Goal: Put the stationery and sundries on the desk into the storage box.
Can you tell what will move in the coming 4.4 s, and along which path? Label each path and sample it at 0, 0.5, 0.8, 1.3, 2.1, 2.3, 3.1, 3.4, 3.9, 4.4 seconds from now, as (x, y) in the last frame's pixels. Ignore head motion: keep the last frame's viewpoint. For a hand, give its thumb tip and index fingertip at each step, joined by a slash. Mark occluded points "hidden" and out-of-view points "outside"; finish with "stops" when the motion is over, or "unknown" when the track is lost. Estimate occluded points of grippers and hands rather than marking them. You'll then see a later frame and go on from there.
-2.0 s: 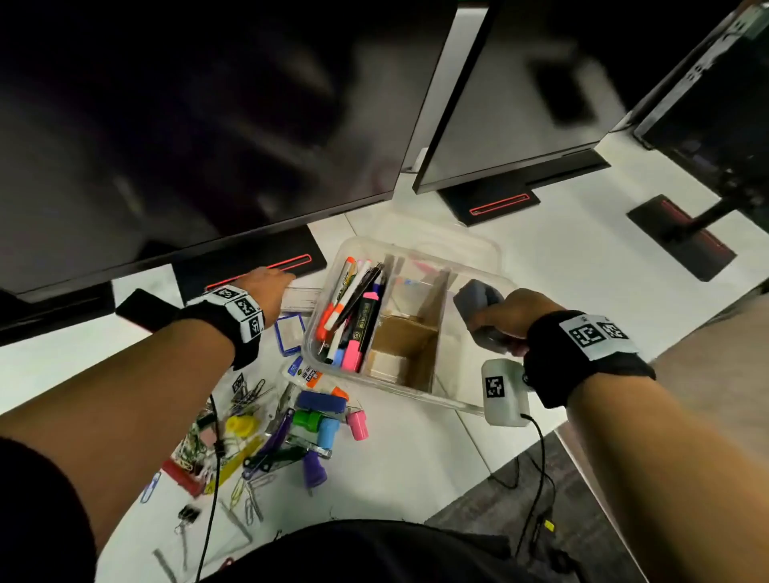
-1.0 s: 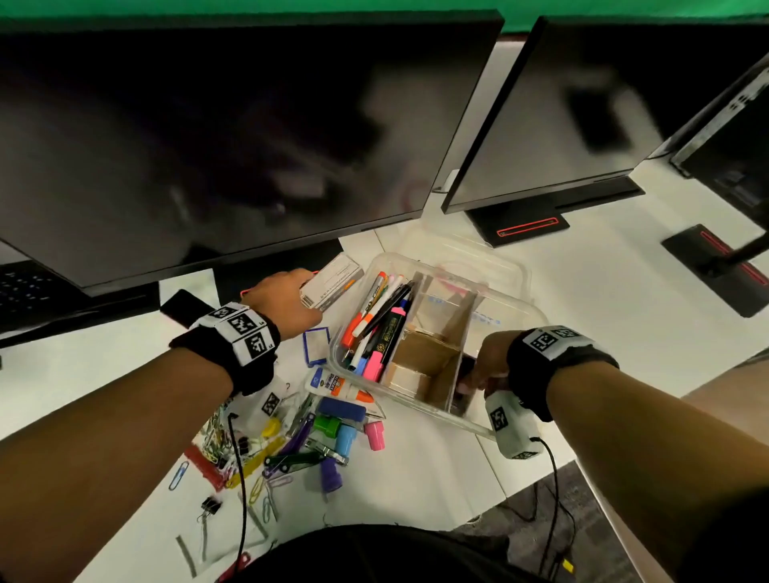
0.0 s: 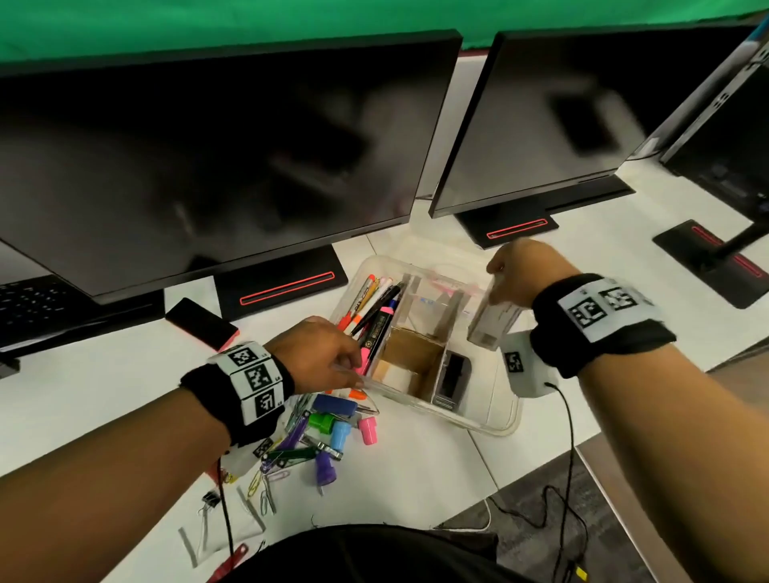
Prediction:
white cardboard staple box: (494, 319) (454, 321) (453, 324) (451, 325) hidden hidden (437, 322) stops
black and red stamp pad: (202, 323) (202, 323) (184, 313) (201, 324) (416, 316) (466, 320) (464, 341) (440, 355) stops
small blue and white box: (310, 346) (310, 346) (310, 346) (310, 346) (310, 346) (310, 346) (310, 346) (310, 346) (298, 354) (308, 320)
left hand: (365, 378)/(360, 363) (356, 377)/(348, 373) (248, 327)/(253, 308) (225, 335)/(226, 315) (426, 334)/(428, 282) (393, 335)/(398, 285) (298, 290)/(309, 276) (289, 353)/(307, 319) (292, 366)/(299, 338) (318, 336)/(311, 301)
right hand: (495, 289)/(493, 270) (450, 323)/(458, 306) (455, 319)/(466, 309) (459, 304)/(459, 301) (427, 309)/(440, 318) (484, 301)/(498, 319) (471, 311)/(500, 321) (418, 322)/(434, 318) (376, 403)/(368, 392) (368, 394)/(367, 370)

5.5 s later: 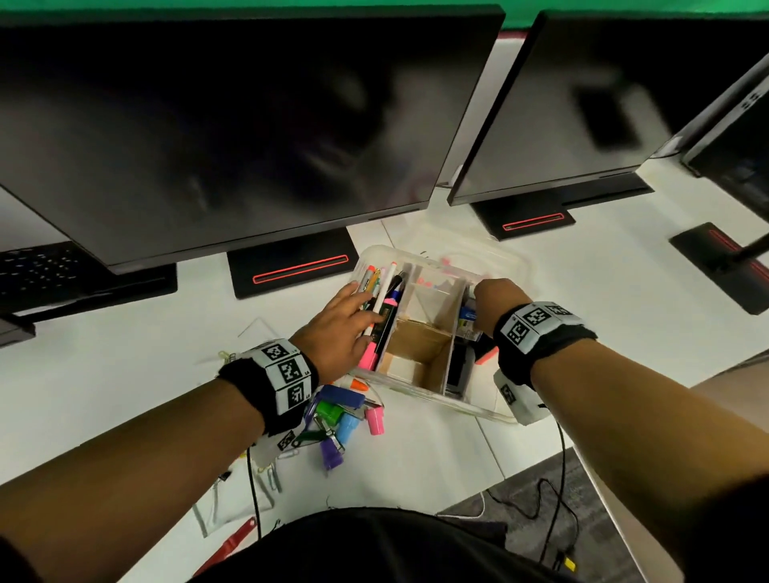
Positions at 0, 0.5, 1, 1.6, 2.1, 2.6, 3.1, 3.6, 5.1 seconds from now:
small blue stapler: (341, 397) (341, 397) hidden hidden (330, 379) (490, 334) (475, 348) (462, 360) (461, 360)
white glue bottle with orange cap: (354, 383) (354, 383) (354, 383) (318, 375) (273, 366) (282, 323) (392, 329) (397, 331) hidden
left hand: (371, 331)/(386, 310) (372, 333)/(382, 316) (276, 351)/(294, 341) (315, 372)/(327, 358) (264, 371)/(277, 355) (280, 338)/(281, 310) (382, 341)/(383, 314) (390, 346)/(386, 319) (350, 327)/(363, 307)
right hand: (477, 314)/(482, 305) (474, 308)/(476, 306) (328, 399)/(325, 398) (338, 401)/(336, 391) (339, 387)/(323, 373) (496, 330)/(499, 324) (468, 349)/(469, 343) (462, 350)/(451, 362) (488, 341)/(487, 340)

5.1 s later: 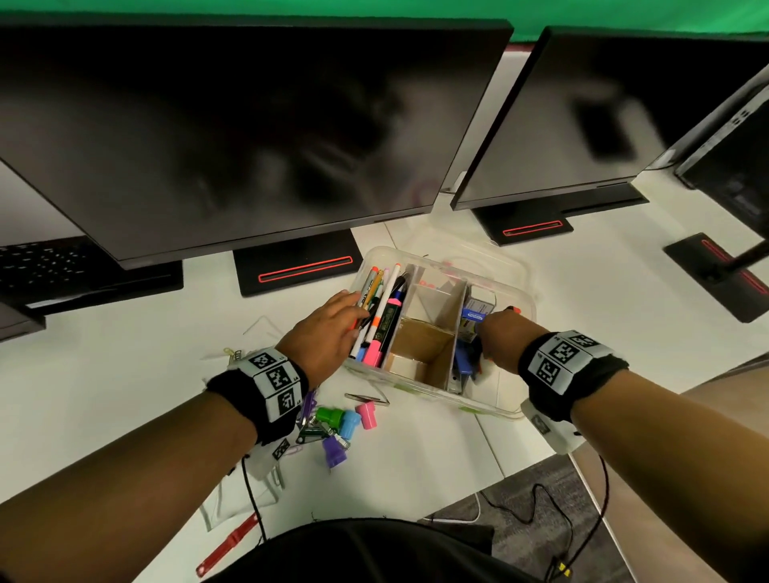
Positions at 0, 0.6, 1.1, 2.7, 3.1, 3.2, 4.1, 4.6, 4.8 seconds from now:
small dark blue ink bottle: hidden hidden (336, 326) hidden hidden hidden (347, 309) (492, 363) (489, 384)
green pin-shaped magnet: (329, 416) (329, 416) (322, 416) (314, 385) stops
purple pin-shaped magnet: (334, 452) (334, 452) (327, 446) (312, 435) stops
left hand: (357, 325)/(370, 306) (236, 369)/(251, 360) (229, 500)/(226, 464) (192, 433)/(208, 384) (190, 439)/(210, 385) (189, 439)/(211, 386) (223, 390)/(229, 375) (258, 379)/(262, 351) (259, 381)/(262, 356)
right hand: (490, 342)/(488, 341) (382, 344)/(384, 353) (325, 451)/(332, 435) (297, 342)/(300, 321) unknown

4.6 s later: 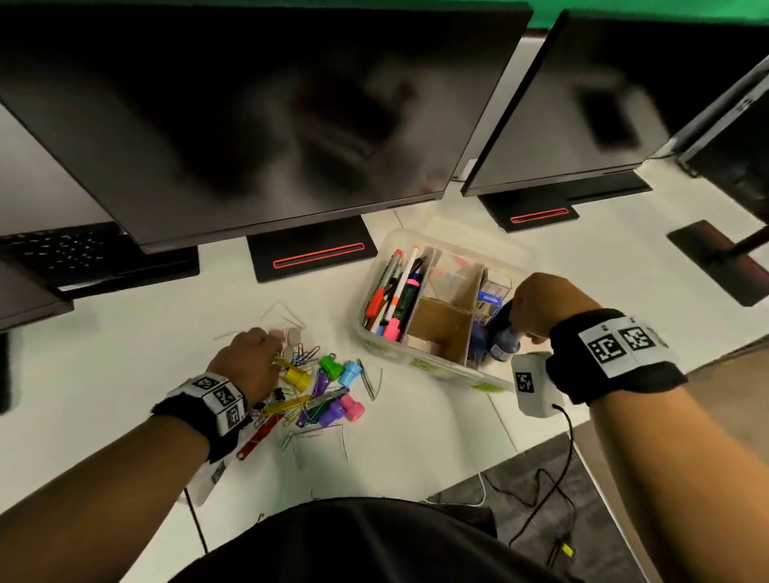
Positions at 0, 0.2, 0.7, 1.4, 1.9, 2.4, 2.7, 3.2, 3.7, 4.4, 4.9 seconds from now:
clear plastic storage box: (454, 313) (454, 313) (454, 313) (461, 293) (462, 300) stops
small dark blue ink bottle: (506, 343) (503, 363) hidden hidden hidden hidden hidden hidden hidden hidden hidden
green pin-shaped magnet: (330, 367) (330, 367) (330, 367) (330, 367) (328, 362) (339, 356) (348, 361) (373, 294) (418, 319) hidden hidden
light blue pin-shaped magnet: (348, 373) (348, 373) (348, 373) (348, 373) (352, 370) (355, 367) (356, 366) (384, 313) hidden hidden (436, 331)
purple pin-shaped magnet: (330, 414) (330, 414) (330, 414) (330, 414) (330, 414) (330, 414) (330, 414) (339, 413) (361, 368) hidden hidden
yellow pin-shaped magnet: (297, 377) (297, 377) (297, 377) (297, 377) (305, 386) (299, 386) (311, 381) (331, 373) (351, 364) (420, 323) (420, 323)
left hand: (278, 360)/(280, 335) (278, 362)/(279, 339) (276, 355)/(277, 336) (269, 368)/(275, 356) (297, 382)/(311, 370) (292, 388)/(299, 368) (314, 372)/(326, 368) (343, 422)/(350, 398) (368, 372)/(371, 357) (373, 307)/(389, 292) (270, 336)/(283, 327)
right hand: (514, 347)/(516, 330) (506, 367)/(499, 344) (407, 335)/(425, 333) (386, 311)/(390, 309) (342, 398)/(322, 374) (350, 377)/(326, 356) (353, 375)/(333, 359) (370, 317)/(356, 290) (433, 318)/(420, 317) (446, 331)/(436, 334) (337, 401)/(327, 406)

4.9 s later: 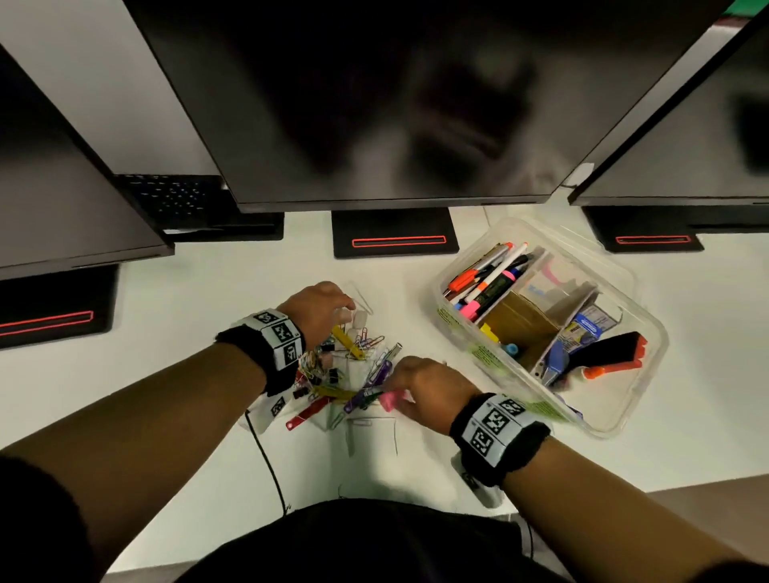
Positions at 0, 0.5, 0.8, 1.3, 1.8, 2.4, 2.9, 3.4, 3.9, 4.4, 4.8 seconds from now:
pink pin-shaped magnet: (390, 399) (389, 365) hidden hidden hidden (393, 335) (512, 322) (536, 329) hidden hidden hidden
red paper fastener strip: (280, 361) (280, 361) (280, 361) (280, 361) (280, 361) (280, 361) (280, 361) (280, 361) (280, 361) (280, 361) (280, 389)
bent metal fastener strip: (447, 384) (447, 384) (447, 384) (447, 384) (447, 384) (447, 384) (447, 384) (447, 384) (447, 384) (443, 377) (396, 380)
small peach eraser: hidden hidden hidden hidden hidden (297, 329) (442, 294) hidden hidden hidden hidden
left hand: (338, 315)/(351, 308) (333, 330)/(348, 313) (332, 313)/(334, 310) (313, 342)/(321, 333) (320, 358)/(329, 344) (294, 326)/(306, 324) (446, 303)/(457, 303) (490, 309)/(510, 292) (313, 321)/(333, 313) (263, 376)/(287, 339) (288, 378)/(306, 351)
right hand: (394, 397)/(382, 399) (386, 374)/(384, 358) (375, 324)/(362, 311) (366, 323)/(366, 317) (356, 343)/(355, 332) (379, 337)/(377, 317) (493, 318)/(481, 312) (526, 331)/(517, 326) (484, 304)/(475, 298) (440, 395)/(453, 368) (406, 386)/(402, 380)

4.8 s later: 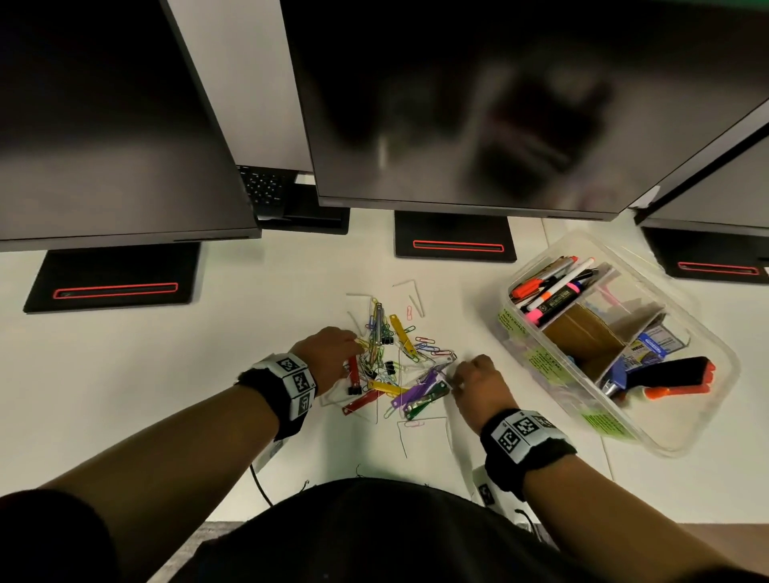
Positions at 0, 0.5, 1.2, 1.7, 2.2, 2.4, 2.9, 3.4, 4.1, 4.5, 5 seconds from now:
red paper fastener strip: (353, 370) (368, 365) (390, 303) (393, 310) (397, 311) (394, 307) (396, 300) (386, 302) (395, 300) (433, 348) (436, 344)
yellow paper fastener strip: (404, 338) (404, 338) (395, 328) (388, 320) (389, 314) (390, 311) (391, 305) (380, 307) (411, 335) (429, 352) (429, 349)
green paper fastener strip: (427, 402) (427, 402) (423, 406) (448, 356) (537, 279) (623, 287) hidden hidden hidden hidden hidden
bent metal fastener strip: (449, 379) (448, 371) (433, 396) (470, 367) (576, 286) hidden hidden hidden hidden hidden hidden
left hand: (348, 365)/(363, 341) (354, 354)/(357, 353) (403, 323)/(376, 302) (389, 321)/(383, 304) (386, 320)/(389, 303) (381, 318)/(389, 300) (379, 316)/(394, 301) (371, 319)/(391, 308) (404, 311)/(404, 318) (433, 356)/(428, 345) (418, 353)/(427, 341)
right hand: (460, 386)/(454, 380) (454, 378)/(451, 366) (437, 395)/(428, 381) (460, 370)/(454, 358) (546, 293)/(546, 309) (640, 294)/(645, 301) (536, 288)/(548, 282) (479, 313)/(480, 293) (432, 338)/(424, 337) (460, 357)/(449, 354) (459, 370)/(452, 363)

